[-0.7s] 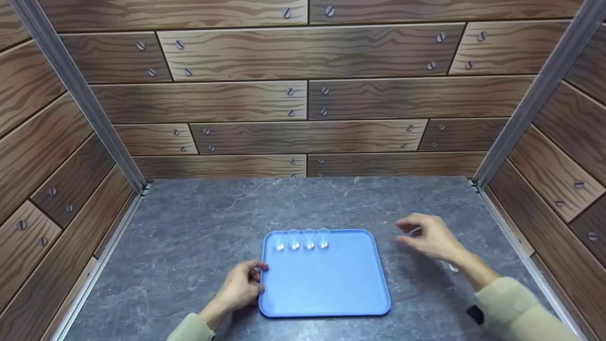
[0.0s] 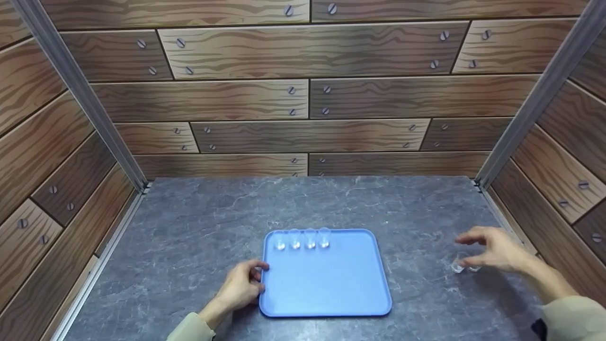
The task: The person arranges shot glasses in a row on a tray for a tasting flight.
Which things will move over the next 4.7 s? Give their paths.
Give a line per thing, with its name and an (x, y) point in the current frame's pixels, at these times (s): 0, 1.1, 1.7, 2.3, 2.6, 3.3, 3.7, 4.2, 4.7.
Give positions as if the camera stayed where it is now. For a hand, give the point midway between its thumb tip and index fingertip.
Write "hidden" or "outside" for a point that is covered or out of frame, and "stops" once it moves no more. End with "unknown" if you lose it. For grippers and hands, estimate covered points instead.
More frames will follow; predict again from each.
clear shot glass: (459, 263) (456, 260) (429, 251) (381, 241) (360, 241) (339, 239) stops
right hand: (459, 254) (459, 257) (433, 247) (387, 238) (365, 236) (346, 236) (346, 237) (362, 237) (392, 239)

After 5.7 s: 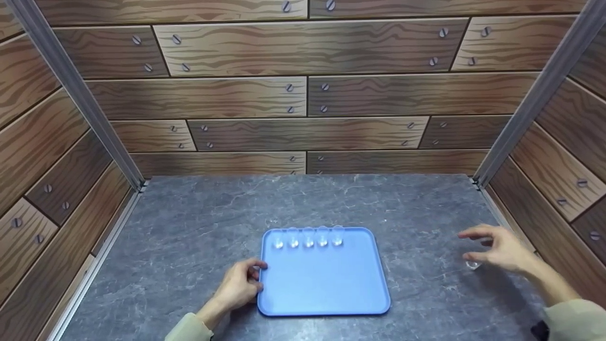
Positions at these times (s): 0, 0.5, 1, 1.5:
clear shot glass: (474, 261) (474, 261) (475, 259) (455, 254)
right hand: (464, 249) (476, 259) (475, 258) (458, 253)

